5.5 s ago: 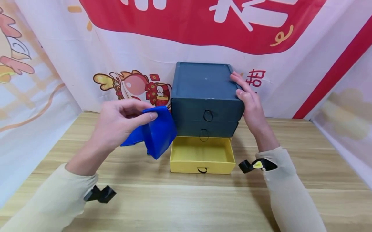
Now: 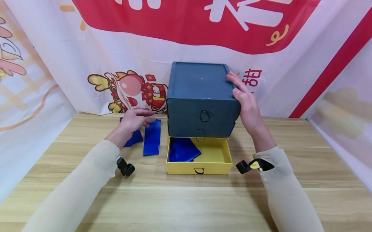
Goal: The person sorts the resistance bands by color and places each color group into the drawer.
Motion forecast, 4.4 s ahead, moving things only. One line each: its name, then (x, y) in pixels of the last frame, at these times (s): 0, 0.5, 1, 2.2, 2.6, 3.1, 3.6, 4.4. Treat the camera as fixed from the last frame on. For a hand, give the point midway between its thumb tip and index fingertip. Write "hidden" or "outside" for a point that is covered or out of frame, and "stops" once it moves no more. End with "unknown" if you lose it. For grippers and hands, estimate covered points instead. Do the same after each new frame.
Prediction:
blue resistance band: (152, 137) (152, 137) (152, 138) (153, 132) (156, 126) (162, 131) (173, 135) (202, 144)
left hand: (151, 114) (149, 119) (149, 121) (145, 112) (145, 106) (153, 108) (165, 115) (201, 131)

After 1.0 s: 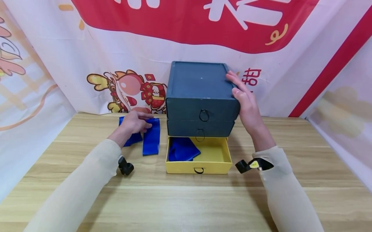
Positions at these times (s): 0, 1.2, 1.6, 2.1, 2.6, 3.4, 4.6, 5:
blue resistance band: (151, 137) (153, 131) (156, 125) (163, 130) (173, 134) (201, 143) (199, 153) (196, 154)
left hand: (148, 121) (144, 111) (145, 106) (153, 107) (165, 114) (201, 130) (193, 146) (190, 144)

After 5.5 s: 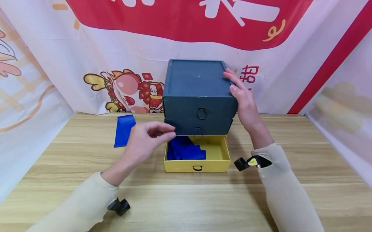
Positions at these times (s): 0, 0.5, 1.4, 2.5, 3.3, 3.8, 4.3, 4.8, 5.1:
blue resistance band: (124, 130) (124, 130) (124, 130) (127, 131) (129, 125) (146, 127) (169, 130) (189, 136) (199, 141)
left hand: (170, 132) (130, 108) (120, 111) (120, 115) (121, 107) (137, 107) (161, 109) (183, 115) (196, 121)

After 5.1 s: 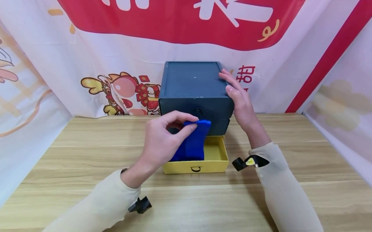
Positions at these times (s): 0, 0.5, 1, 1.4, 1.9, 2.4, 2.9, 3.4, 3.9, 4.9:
blue resistance band: (194, 141) (206, 142) (211, 144) (215, 149) (212, 154) (213, 152) (212, 152) (210, 150) stops
left hand: (192, 122) (205, 127) (211, 129) (209, 142) (205, 152) (205, 151) (203, 150) (196, 156) (195, 175) (191, 172)

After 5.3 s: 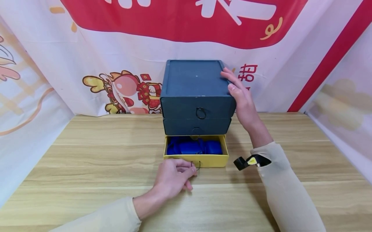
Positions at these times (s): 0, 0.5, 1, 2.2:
left hand: (192, 168) (193, 162) (193, 155) unknown

